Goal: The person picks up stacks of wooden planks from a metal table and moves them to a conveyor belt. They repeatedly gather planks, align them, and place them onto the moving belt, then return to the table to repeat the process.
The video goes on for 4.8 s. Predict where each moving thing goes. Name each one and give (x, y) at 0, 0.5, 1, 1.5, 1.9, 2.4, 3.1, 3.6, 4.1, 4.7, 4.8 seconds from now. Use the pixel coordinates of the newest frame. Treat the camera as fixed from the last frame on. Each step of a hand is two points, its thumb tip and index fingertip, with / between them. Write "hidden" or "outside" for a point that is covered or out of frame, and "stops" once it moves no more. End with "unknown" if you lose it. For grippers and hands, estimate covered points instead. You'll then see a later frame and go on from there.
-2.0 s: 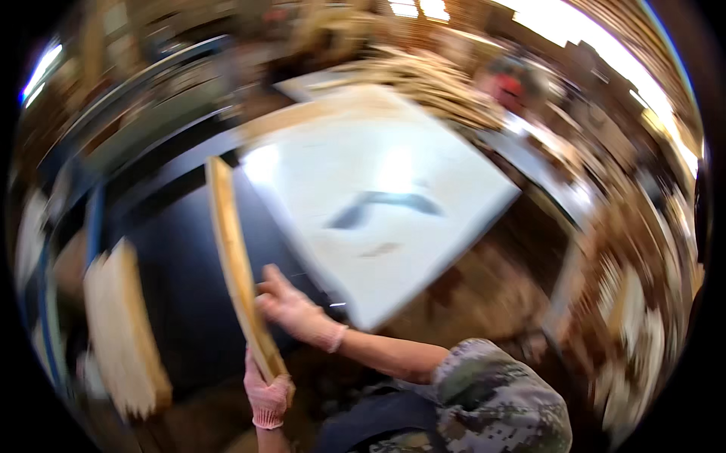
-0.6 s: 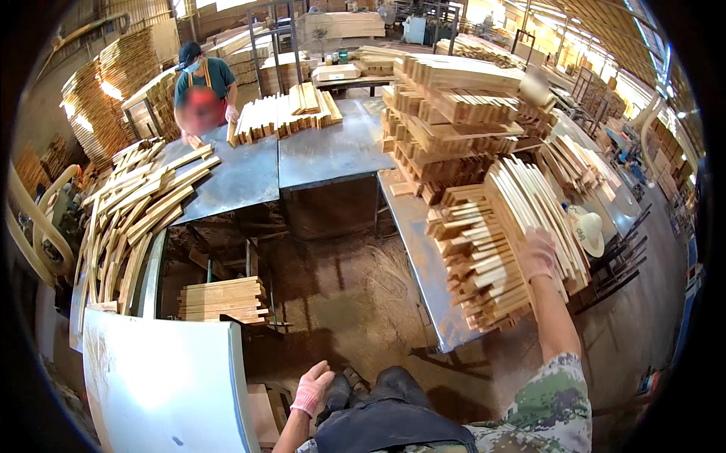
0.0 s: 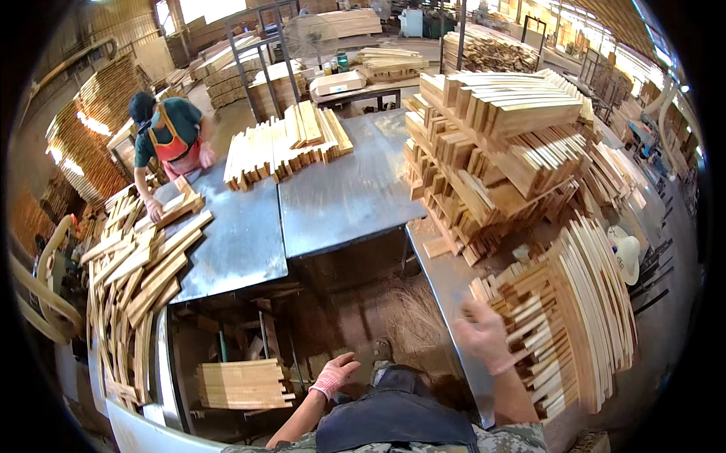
small bundle of planks with a dark streak: (304, 125) (304, 125) (304, 125) (311, 124) (314, 121) (318, 126) (327, 135) (331, 101) (492, 112) (588, 273) (581, 285)
left hand: (358, 362)/(354, 353) (311, 287)/(310, 288) (309, 209)/(305, 212) (313, 150)/(300, 136) (309, 143)/(300, 131) (326, 149)/(314, 149) (337, 151)/(327, 153) (338, 161)/(321, 144) (439, 170)/(442, 124) (562, 341)/(562, 296) (566, 346)/(555, 305)
right hand: (459, 323)/(466, 296) (347, 244)/(353, 240) (331, 177)/(346, 172) (322, 139)/(335, 132) (319, 138)/(332, 126) (329, 146)/(333, 132) (326, 140)/(333, 141) (328, 138)/(355, 124) (452, 171)/(477, 166) (585, 310)/(590, 316) (580, 313)/(587, 315)

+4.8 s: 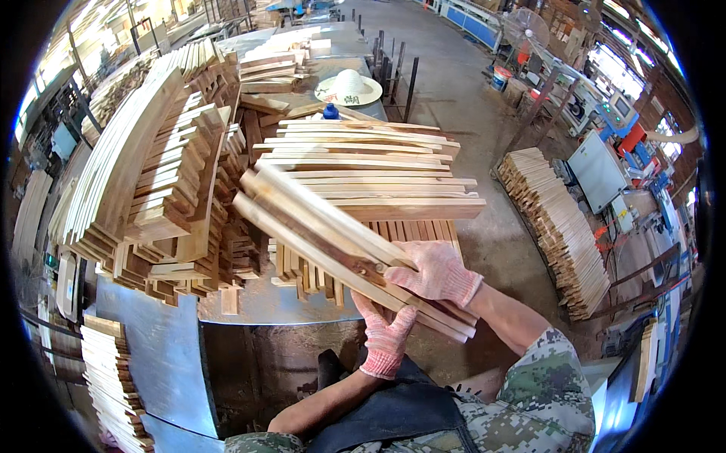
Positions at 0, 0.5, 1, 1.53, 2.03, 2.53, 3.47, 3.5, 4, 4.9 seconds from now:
small bundle of planks with a dark streak: (354, 254) (372, 243) (376, 220) (338, 230) (338, 230) hidden hidden hidden hidden hidden
large batch of pale planks: (109, 365) (109, 365) (109, 365) (109, 365) (109, 365) (109, 365) (108, 362) (108, 361) (105, 358) (142, 371)
left hand: (415, 308)/(358, 282) (395, 258)/(406, 267) (384, 228)/(402, 229) (388, 253)/(388, 272) (224, 402)/(234, 401) (196, 431)/(204, 429) (152, 413)/(155, 420) (152, 414)/(154, 420) (143, 397)/(144, 403) (205, 415)/(198, 423)
right hand: (387, 276)/(395, 249) (383, 237)/(394, 222) (380, 228)/(379, 199) (387, 220)/(382, 192) (220, 378)/(216, 364) (163, 364)/(165, 354) (116, 330)/(119, 320) (116, 332)/(118, 321) (102, 322)/(107, 314) (149, 328)/(156, 318)

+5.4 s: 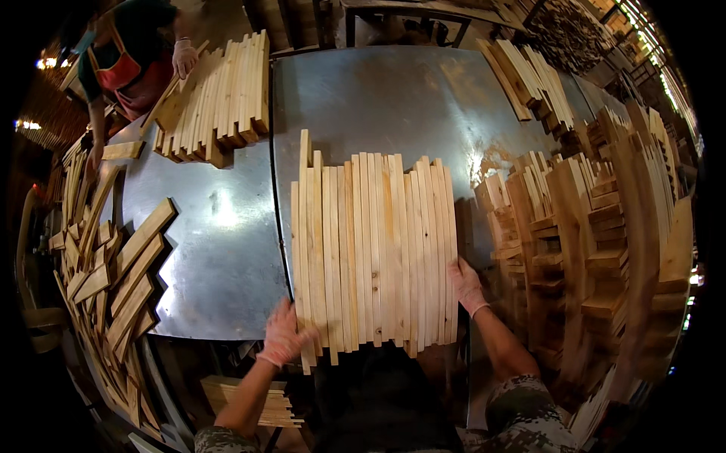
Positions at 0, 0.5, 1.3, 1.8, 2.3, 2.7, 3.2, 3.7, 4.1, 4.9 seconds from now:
large batch of pale planks: (374, 254) (379, 251) (372, 315) outside outside outside outside outside hidden hidden
left hand: (318, 331)/(301, 299) (298, 267)/(293, 255) (316, 333)/(309, 311) outside/(221, 440) outside outside outside outside outside outside
right hand: (450, 261)/(450, 254) (460, 240)/(456, 226) (469, 294)/(444, 289) (355, 389)/(312, 353) outside outside outside outside outside outside

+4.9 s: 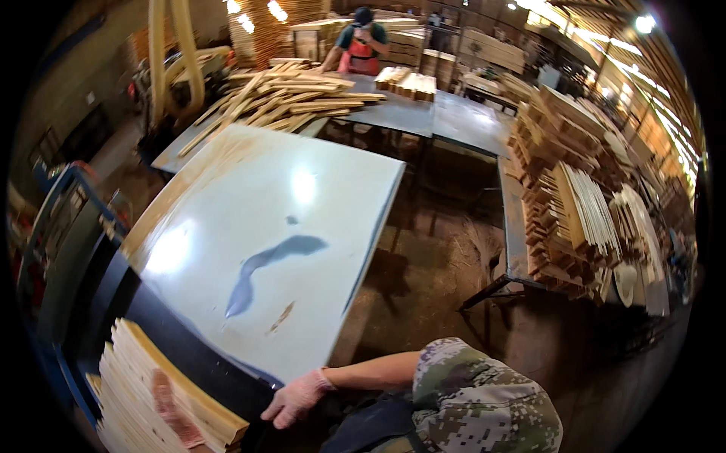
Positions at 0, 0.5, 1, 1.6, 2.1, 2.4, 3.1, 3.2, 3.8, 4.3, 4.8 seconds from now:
large batch of pale planks: (159, 402) (184, 334) stops
batch of narrow pale planks: (406, 84) (406, 84) (406, 84) (406, 84) (406, 84) (406, 84) (447, 116) (448, 116) (450, 119) (447, 119) (443, 127)
pair of wide brown boards: hidden hidden (396, 74) (396, 74) (396, 74) (396, 74) (396, 74) (396, 74) (449, 94) (463, 103) (462, 102)
left hand: (161, 388)/(158, 374) (416, 271)/(413, 269) (432, 206)/(429, 212) (463, 165)/(457, 171) (452, 132)/(447, 138) (425, 119)/(421, 125) (439, 113)/(431, 114) (445, 105)/(436, 99) (458, 102)/(448, 92) (443, 105)/(433, 102) (440, 104)/(436, 102)
right hand: (280, 426)/(266, 422) (449, 285)/(439, 297) (472, 244)/(468, 250) (479, 183)/(481, 184) (470, 143)/(468, 148) (462, 131)/(461, 137) (479, 117)/(485, 120) (480, 118)/(485, 121) (479, 114)/(483, 117) (480, 113)/(483, 114) (481, 107)/(484, 110)

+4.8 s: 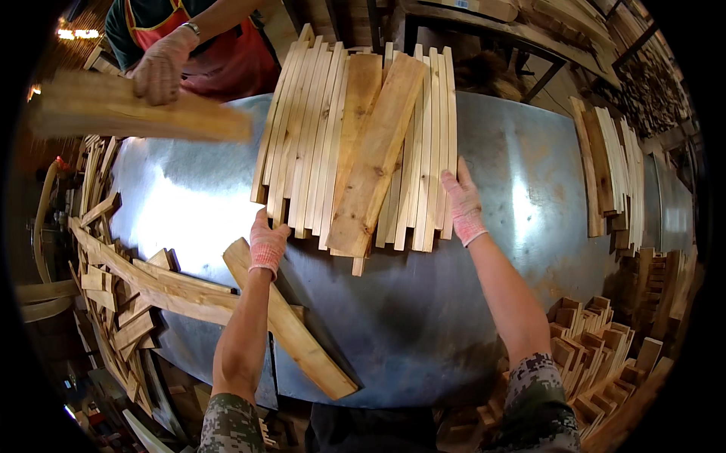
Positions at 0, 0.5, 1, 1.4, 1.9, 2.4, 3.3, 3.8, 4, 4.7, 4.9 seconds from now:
batch of narrow pale planks: (361, 147) (372, 151) (378, 232) (378, 235) (385, 245) (393, 241) (276, 331) outside outside outside outside
pair of wide brown boards: (372, 153) (393, 157) (391, 244) (391, 245) (404, 257) (423, 250) (315, 370) hidden hidden outside outside
left hand: (286, 227)/(276, 208) (316, 241)/(298, 215) (312, 330)/(297, 300) (288, 240)/(285, 234) (304, 248)/(311, 247) (316, 247)/(320, 238) (214, 436)/(195, 387) outside unknown
right hand: (445, 172)/(458, 158) (453, 168)/(457, 162) (461, 265)/(463, 256) (479, 222)/(479, 213) (472, 239)/(463, 237) (495, 248)/(488, 246) (473, 358)/(451, 319) unknown

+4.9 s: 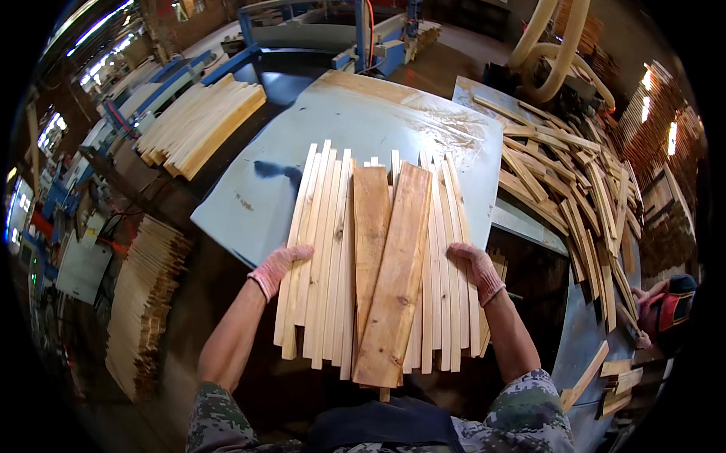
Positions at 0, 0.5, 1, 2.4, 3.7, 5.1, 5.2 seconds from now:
batch of narrow pale planks: (380, 263) (333, 192) (296, 177) (306, 159) stops
pair of wide brown boards: (389, 272) (340, 196) (321, 178) stops
small bunch of pale planks: hidden (294, 175) (287, 169) (253, 143) (235, 132) stops
single tan plank: hidden hidden hidden (266, 146) (262, 142) (250, 148) (248, 148)
left hand: (312, 247)/(321, 247) (297, 159)/(288, 160) (246, 211)/(261, 179) (191, 185)/(199, 177) (144, 129)/(137, 124) stops
right hand: (454, 246)/(452, 242) (411, 187)/(408, 191) (258, 261)/(286, 242) (251, 145)/(272, 149) (257, 141)/(269, 142) (248, 153)/(250, 153) (246, 153)/(247, 152)

